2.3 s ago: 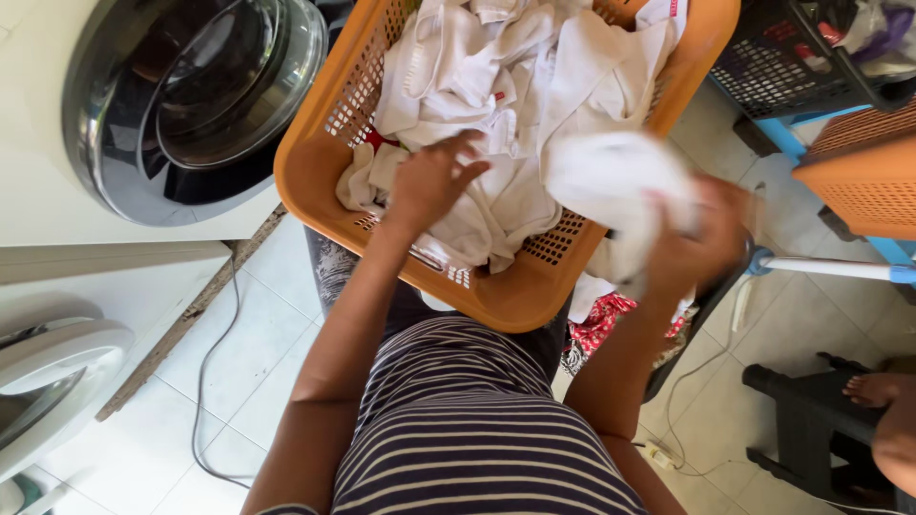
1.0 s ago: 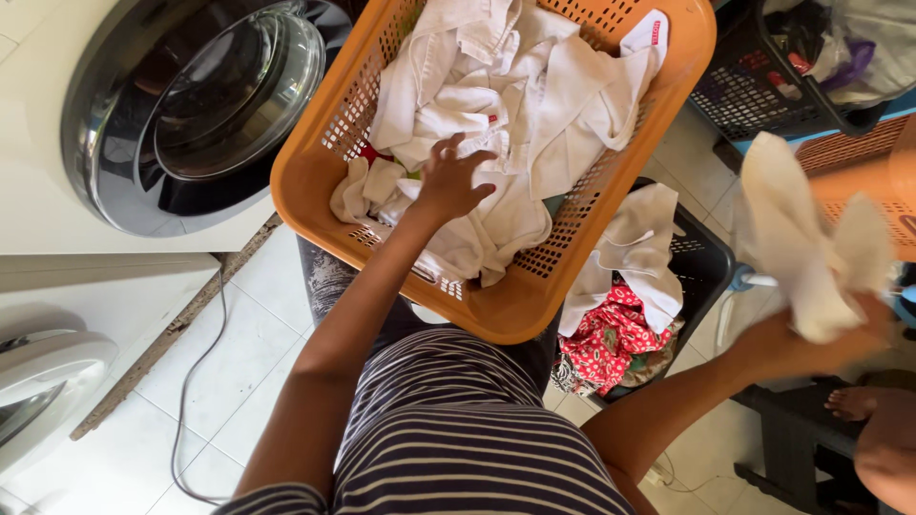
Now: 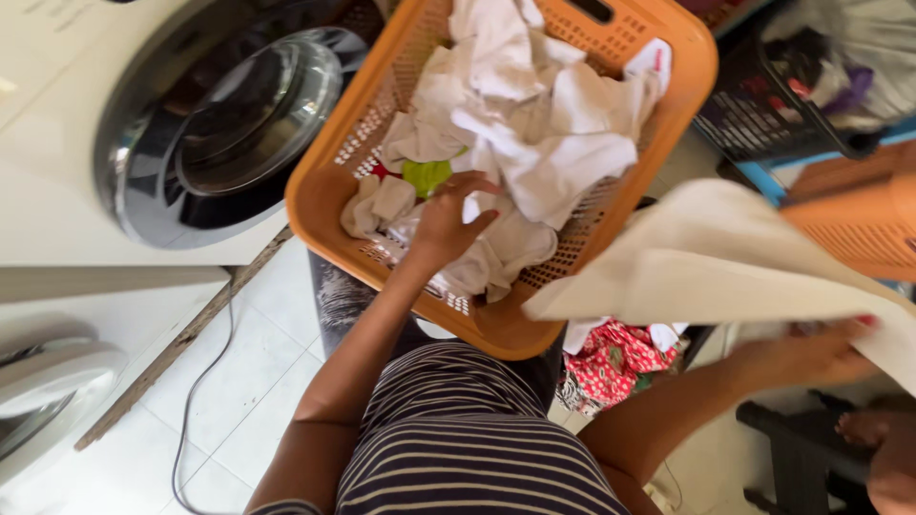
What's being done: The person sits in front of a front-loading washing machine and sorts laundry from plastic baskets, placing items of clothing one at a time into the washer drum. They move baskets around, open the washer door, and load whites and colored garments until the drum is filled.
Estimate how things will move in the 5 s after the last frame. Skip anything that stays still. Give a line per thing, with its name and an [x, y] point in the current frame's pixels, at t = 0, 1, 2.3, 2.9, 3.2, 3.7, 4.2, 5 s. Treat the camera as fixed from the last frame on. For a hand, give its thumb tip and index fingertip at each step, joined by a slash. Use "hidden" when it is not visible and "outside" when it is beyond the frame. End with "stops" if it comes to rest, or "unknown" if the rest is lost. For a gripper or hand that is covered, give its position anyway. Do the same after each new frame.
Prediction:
white towel: [730, 265] [624, 292] hidden hidden hidden hidden hidden hidden
white cloth: [587, 100] [809, 289] [679, 335] [679, 335] [679, 335] hidden hidden hidden
small white cloth: hidden hidden [577, 177] [528, 220] [652, 249] [645, 256] [656, 251] [656, 251]
white cloth with red label: [637, 86] [637, 86] [637, 86] [637, 86] [637, 86] [637, 86] [601, 135] [709, 289]
left hand: [499, 215]/[500, 187] [498, 205]/[488, 170] [498, 210]/[503, 188] [506, 227]/[516, 169] [539, 250]/[550, 180] [512, 232]/[509, 186] [505, 236]/[487, 167] [483, 219]/[465, 167]
right hand: [830, 307]/[865, 308] [754, 296]/[830, 299] [588, 199]/[598, 180] [545, 248]/[564, 198] [717, 304]/[739, 296] [643, 250]/[649, 228] [534, 193]/[543, 185] [739, 278]/[808, 268]

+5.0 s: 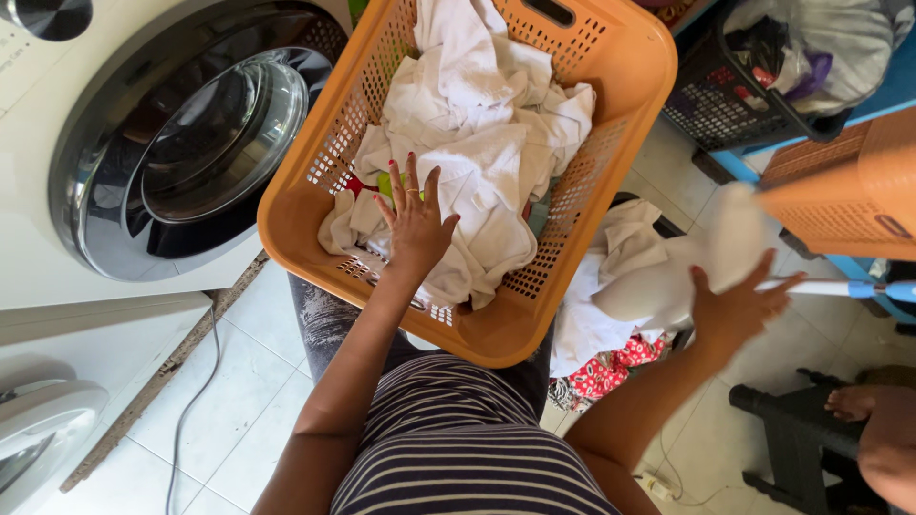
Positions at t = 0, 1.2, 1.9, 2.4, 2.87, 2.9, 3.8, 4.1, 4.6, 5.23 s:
orange laundry basket: [467, 166] [467, 166] [467, 166] [467, 166] [465, 168] [463, 168] [494, 128] [513, 107] [547, 87] [572, 32]
white cloth with red label: [687, 272] [650, 291] hidden hidden hidden hidden hidden hidden hidden hidden
small white cloth: [494, 164] [563, 233] [625, 262] [625, 262] hidden hidden hidden hidden hidden hidden
small white cloth: hidden hidden [473, 155] [744, 228] [627, 249] [627, 249] hidden hidden hidden hidden
left hand: [459, 221]/[437, 170] [468, 252]/[467, 209] [459, 266]/[447, 226] [474, 247]/[464, 210] [297, 213]/[251, 189] [291, 218]/[238, 193] [399, 124]/[355, 59] [442, 157]/[397, 74] [486, 144]/[445, 60] [480, 144]/[446, 69]
right hand: [715, 259]/[780, 242] [564, 215]/[581, 196] [457, 196]/[488, 154] [694, 282]/[736, 276] [561, 236]/[579, 210] [560, 237]/[574, 211] [593, 160]/[604, 150] [611, 131]/[625, 115] [644, 112]/[658, 96] [610, 77]/[656, 58]

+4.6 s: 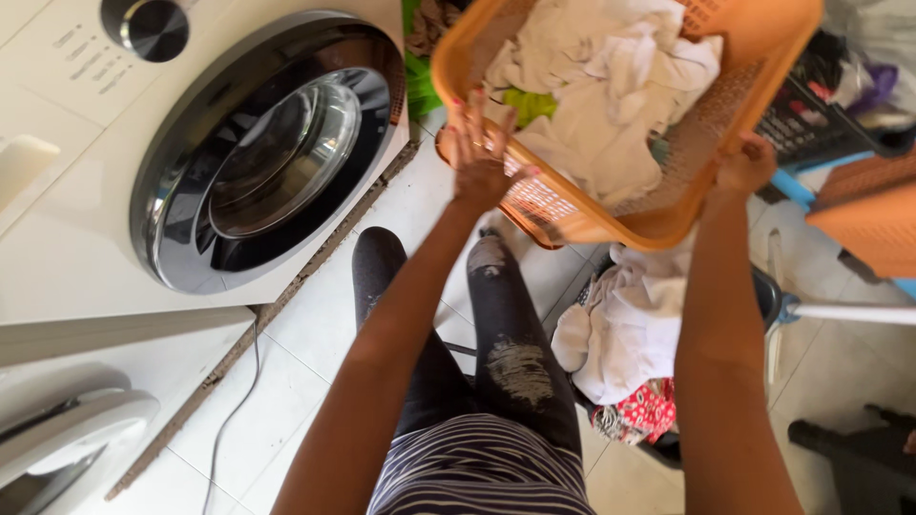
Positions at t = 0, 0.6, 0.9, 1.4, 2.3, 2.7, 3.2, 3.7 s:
orange laundry basket: [623, 100] [656, 12] [573, 90] stops
black laundry basket: [658, 351] [658, 351] [658, 351] [658, 351] [658, 351] [658, 351] [662, 310] [616, 315]
left hand: [568, 159]/[528, 71] [552, 161]/[520, 83] [536, 180]/[485, 110] [526, 238]/[468, 167] [526, 430]/[470, 384] [579, 387]/[545, 369] [577, 370]/[564, 378] [512, 356]/[501, 361]
right hand: [735, 124]/[754, 105] [704, 86]/[759, 63] [568, 116]/[597, 90] [672, 110]/[714, 82] [625, 402]/[643, 375] [714, 356]/[756, 348] [680, 365]/[669, 369] [704, 313]/[715, 290]

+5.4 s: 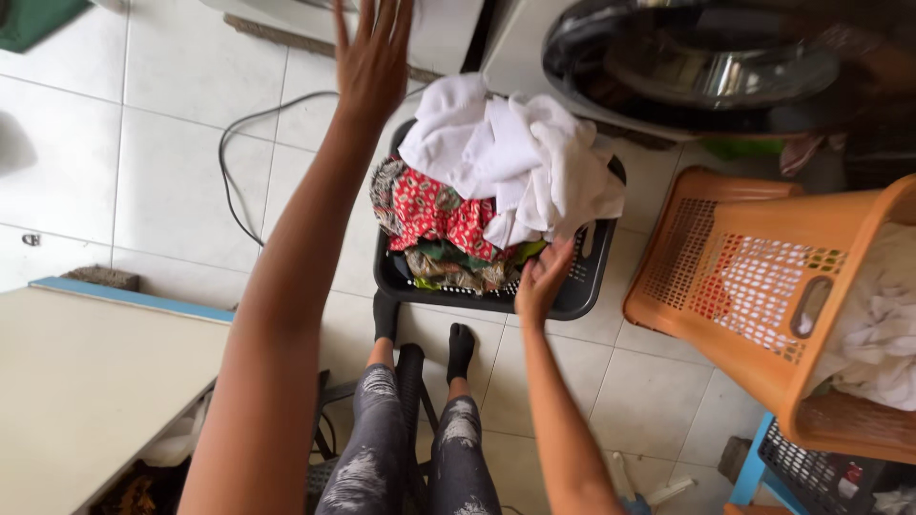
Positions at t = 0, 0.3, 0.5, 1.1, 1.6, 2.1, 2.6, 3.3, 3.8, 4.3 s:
grey-rimmed washer door: hidden outside [281, 22] [102, 59] outside outside outside stops
right hand: [531, 241]/[588, 210] [492, 335]/[517, 300] [484, 339]/[508, 305] [433, 303]/[448, 258] [443, 232]/[466, 192] [343, 206]/[360, 161] [397, 179]/[430, 154] [437, 132]/[443, 100] [447, 150]/[458, 125] [530, 162]/[558, 157]

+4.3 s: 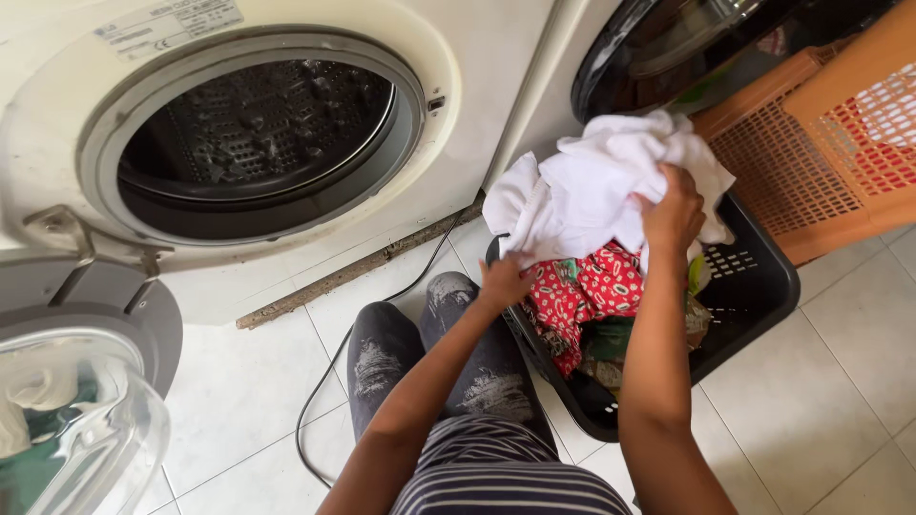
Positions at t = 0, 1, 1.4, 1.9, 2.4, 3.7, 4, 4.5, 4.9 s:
bunch of white cloths: [651, 164] [246, 84] [241, 88] [235, 93] [230, 99] hidden hidden hidden hidden
white sock: hidden [342, 281] [329, 310] [330, 306] [393, 252] hidden hidden hidden hidden
large white cloth: [587, 193] [587, 193] [587, 193] [587, 193] [587, 193] [285, 158] [294, 151] [266, 117] [222, 138]
small white towel: hidden [525, 204] [525, 204] [525, 204] [525, 204] [525, 204] [525, 204] [549, 205] [472, 220]
left hand: [540, 279]/[532, 249] [301, 114]/[283, 91] [350, 308]/[344, 289] [333, 292]/[335, 293] [308, 255]/[291, 242] [316, 180]/[287, 158] [356, 241]/[300, 185] [281, 126]/[223, 93] [505, 283]/[459, 222]
right hand: [630, 196]/[660, 166] [381, 244]/[361, 192] [395, 282]/[380, 256] [424, 303]/[410, 280] [391, 260]/[381, 197] [345, 96]/[348, 65] [381, 238]/[371, 208] [541, 257]/[551, 201] [510, 243]/[521, 226]

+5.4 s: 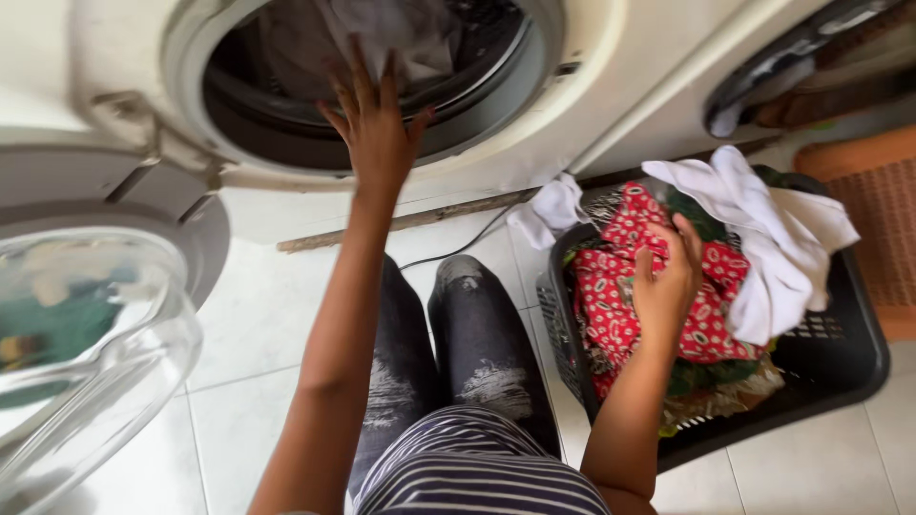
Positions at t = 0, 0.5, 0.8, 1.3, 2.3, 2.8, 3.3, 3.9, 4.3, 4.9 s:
black laundry basket: [713, 318] [713, 318] [713, 318] [713, 318] [698, 319] [645, 294] [665, 295] stops
white sock: [550, 210] [544, 213] [545, 213] [459, 181] [396, 78] [396, 78] [396, 78] hidden hidden hidden
long white cloth: [773, 243] [773, 243] [773, 243] [773, 243] [738, 233] [679, 210] [589, 249] [310, 45] stops
red patterned garment: [647, 293] [647, 293] [647, 293] [647, 293] [647, 293] [647, 293] [647, 293] [647, 293] [585, 264] [579, 205]
left hand: [429, 107]/[392, 53] [490, 182]/[500, 131] [493, 202]/[501, 140] [422, 201]/[441, 113] [556, 264]/[538, 232] [490, 215]/[480, 192] [583, 296]/[578, 229] [379, 84]/[358, 61] [557, 296]/[555, 236] [546, 260]/[531, 189]
right hand: [635, 240]/[645, 217] [564, 208]/[560, 200] [542, 223]/[552, 209] [498, 149]/[473, 120] [715, 280]/[765, 252] [651, 253]/[694, 238] [600, 324]/[646, 259] [553, 253]/[594, 210] [580, 252]/[587, 245] [574, 307]/[657, 248]

